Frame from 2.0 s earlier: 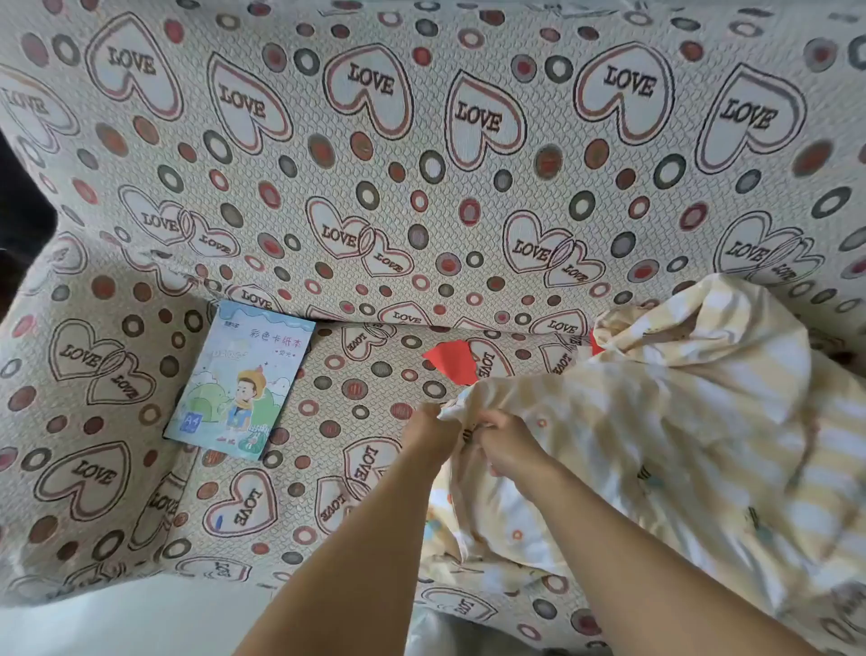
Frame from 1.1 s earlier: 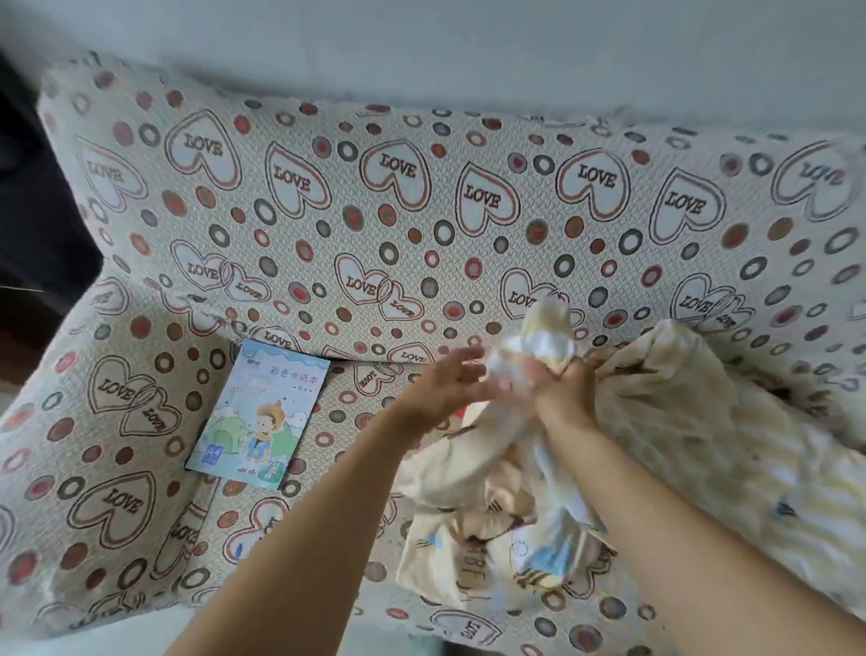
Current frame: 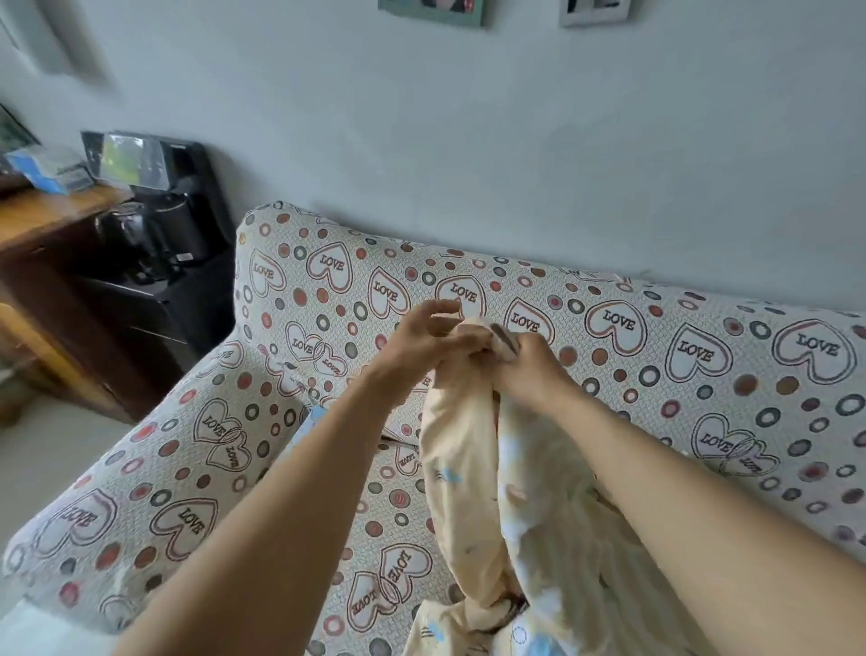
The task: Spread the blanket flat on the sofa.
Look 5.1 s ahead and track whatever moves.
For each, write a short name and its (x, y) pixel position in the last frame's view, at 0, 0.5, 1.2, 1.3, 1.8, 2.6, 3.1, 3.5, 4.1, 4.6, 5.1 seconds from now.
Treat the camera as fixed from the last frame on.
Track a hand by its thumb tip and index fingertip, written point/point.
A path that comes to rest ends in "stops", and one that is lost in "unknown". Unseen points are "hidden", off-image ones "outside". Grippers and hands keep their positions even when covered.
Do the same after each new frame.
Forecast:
yellow striped bee-print blanket: (541, 514) (516, 485) (459, 526) (443, 513) (324, 473) (227, 447) (206, 420) (213, 418) (196, 438) (197, 432) (183, 449)
left hand: (489, 344)/(466, 314) (422, 386)/(425, 401) (370, 420)/(367, 420) (376, 468)/(370, 467) (172, 421)/(186, 443) (32, 467)/(47, 462) (82, 450)/(82, 460) (112, 431)/(112, 442) (137, 428)/(134, 428) (122, 476)/(118, 479) (43, 475)/(46, 488)
right hand: (471, 357)/(478, 362) (510, 288)/(513, 283) (336, 376)/(328, 365) (321, 350)/(302, 336) (306, 321)/(285, 305) (228, 318)/(235, 317) (220, 311)/(228, 316) (214, 323)/(220, 322) (150, 428)/(117, 412) (178, 390)/(160, 391) (140, 427)/(135, 404)

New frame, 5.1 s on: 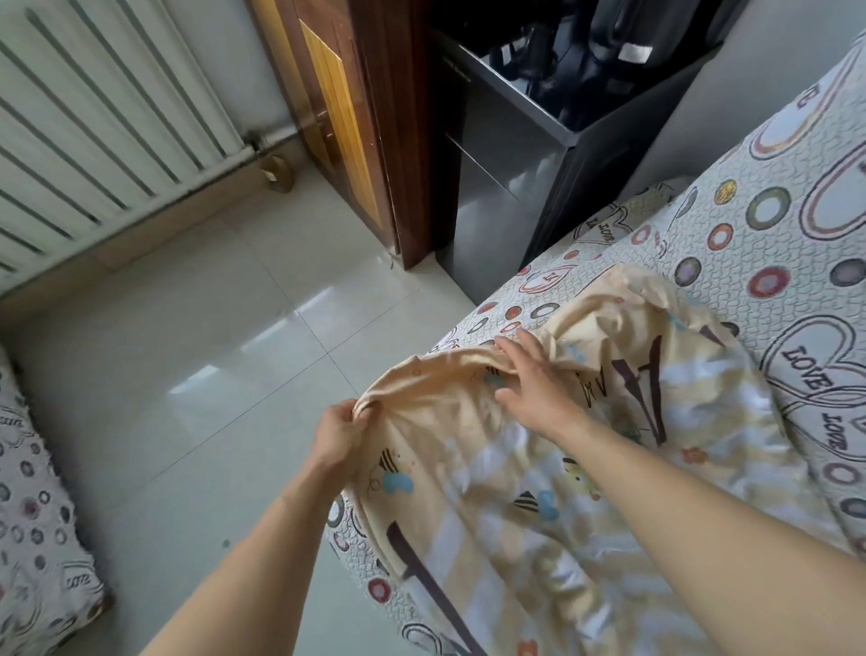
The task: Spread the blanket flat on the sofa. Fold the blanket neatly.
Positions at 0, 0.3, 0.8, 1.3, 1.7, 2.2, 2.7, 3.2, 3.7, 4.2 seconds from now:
yellow striped bee-print blanket: (575, 494) (624, 512) (662, 630) outside outside outside outside outside outside outside
left hand: (375, 405)/(376, 426) (373, 423)/(387, 439) (403, 569)/(404, 570) (392, 532)/(412, 536) outside outside/(405, 642) outside outside outside outside
right hand: (503, 392)/(497, 340) (492, 429)/(489, 377) (433, 642)/(420, 623) outside/(456, 617) (466, 652)/outside outside outside outside outside outside

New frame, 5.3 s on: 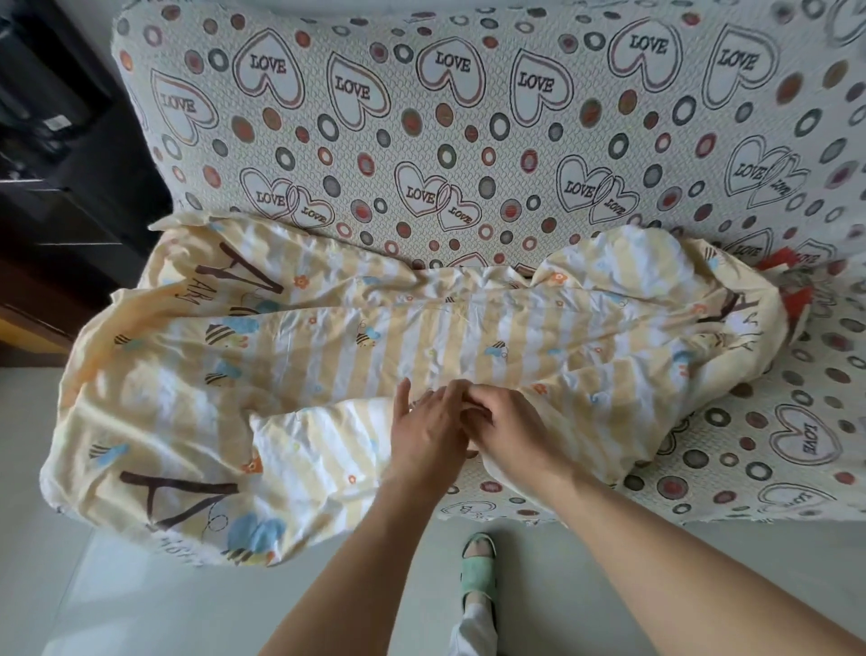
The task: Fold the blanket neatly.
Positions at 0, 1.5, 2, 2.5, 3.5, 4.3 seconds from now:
yellow striped bee-print blanket: (399, 358) (448, 306) (564, 320) (578, 351) (674, 326) (615, 329)
left hand: (459, 427)/(465, 387) (524, 316)/(539, 324) (718, 345)/(715, 342) (735, 380)/(714, 375) outside (803, 323)/(787, 339)
right hand: (460, 408)/(451, 411) (618, 329)/(609, 324) (767, 303)/(756, 322) (759, 379)/(731, 384) outside/(848, 375) (809, 328)/(819, 357)

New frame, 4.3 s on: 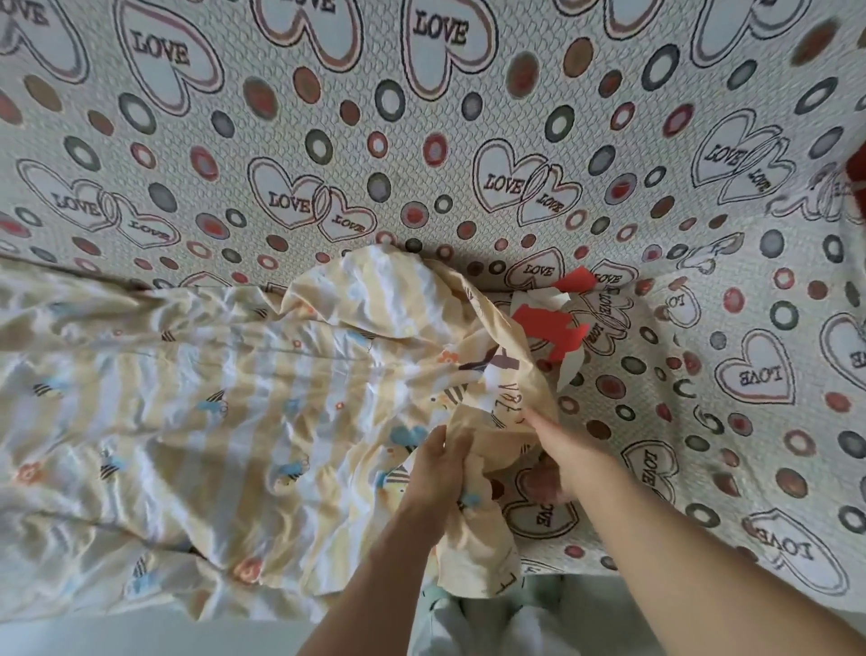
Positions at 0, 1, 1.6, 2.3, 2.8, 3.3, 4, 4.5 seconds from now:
yellow striped bee-print blanket: (237, 433) (303, 428) (277, 409) (321, 403) (326, 419) (240, 503) (292, 557) (345, 554)
left hand: (473, 423)/(473, 431) (534, 423)/(549, 427) (561, 358)/(573, 371) (552, 332)/(532, 305) (506, 330)/(512, 322) (501, 428)/(508, 418) (471, 559)/(477, 548) (479, 605)/(506, 592)
right hand: (517, 407)/(533, 437) (563, 411)/(567, 427) (553, 292)/(538, 288) (548, 294)/(529, 284) (556, 246)/(553, 268) (545, 481)/(509, 420) (533, 604)/(495, 576) (544, 601)/(533, 603)

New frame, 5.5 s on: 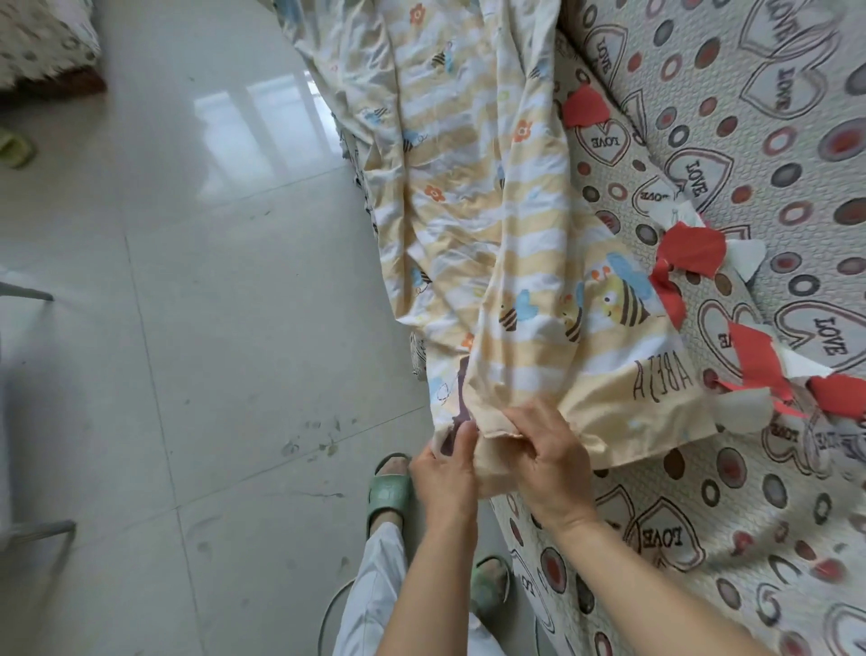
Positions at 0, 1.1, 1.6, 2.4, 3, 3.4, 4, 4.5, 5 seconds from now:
yellow striped bee-print blanket: (474, 216) (514, 109) (524, 21) outside outside outside (481, 7) (482, 60) (496, 134)
left hand: (471, 428)/(474, 428) (537, 411)/(548, 413) (655, 415)/(641, 372) (738, 431)/(741, 357) (582, 232)/(568, 256) (544, 267)/(547, 273) (494, 257)/(499, 284) (523, 297)/(503, 302) (543, 385)/(522, 386)
right hand: (491, 430)/(489, 414) (584, 461)/(593, 419) (597, 346)/(601, 345) (663, 274)/(660, 304) (614, 323)/(584, 273) (573, 356)/(531, 293) (574, 286)/(558, 315) (587, 331)/(572, 317) (639, 395)/(616, 372)

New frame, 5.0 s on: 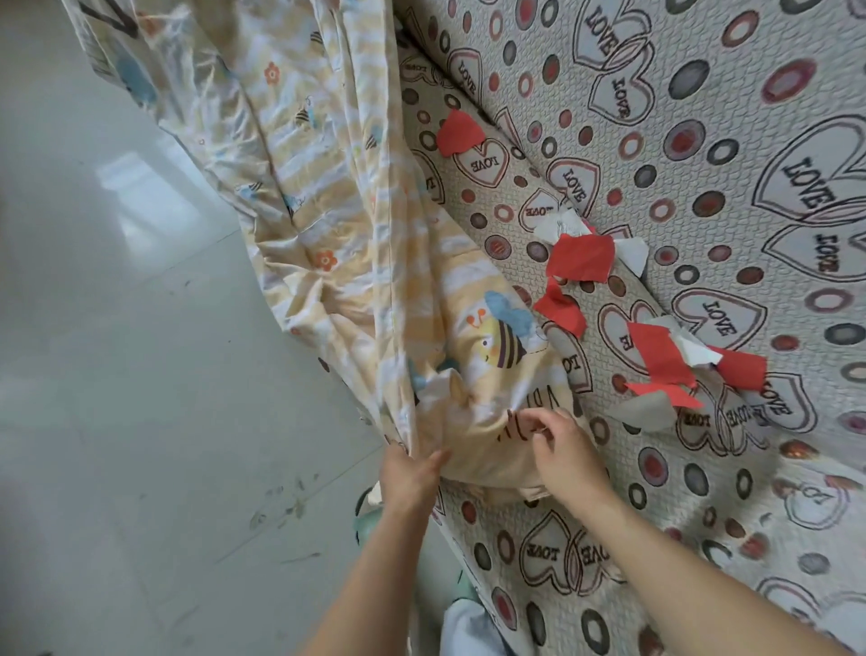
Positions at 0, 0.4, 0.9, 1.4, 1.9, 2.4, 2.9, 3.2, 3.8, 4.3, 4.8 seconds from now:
yellow striped bee-print blanket: (345, 210) (356, 238) (368, 235) (369, 263) (389, 284) (404, 285) (411, 294) (418, 283) (499, 329) (535, 348) (534, 358)
left hand: (448, 444)/(431, 446) (398, 456)/(398, 441) (414, 436)/(416, 450) (451, 512)/(442, 514) (435, 504)/(423, 518) (441, 530)/(386, 533) (535, 498)/(538, 451) (544, 486)/(560, 467) (690, 562)/(722, 528) (725, 579)/(756, 542) (788, 610)/(773, 559)
right hand: (539, 433)/(516, 413) (575, 472)/(600, 440) (578, 446)/(575, 427) (575, 452)/(569, 430) (657, 399)/(643, 381) (667, 387)/(658, 368) (676, 389)/(661, 368) (692, 372)/(688, 362) (864, 446)/(865, 428) outside outside

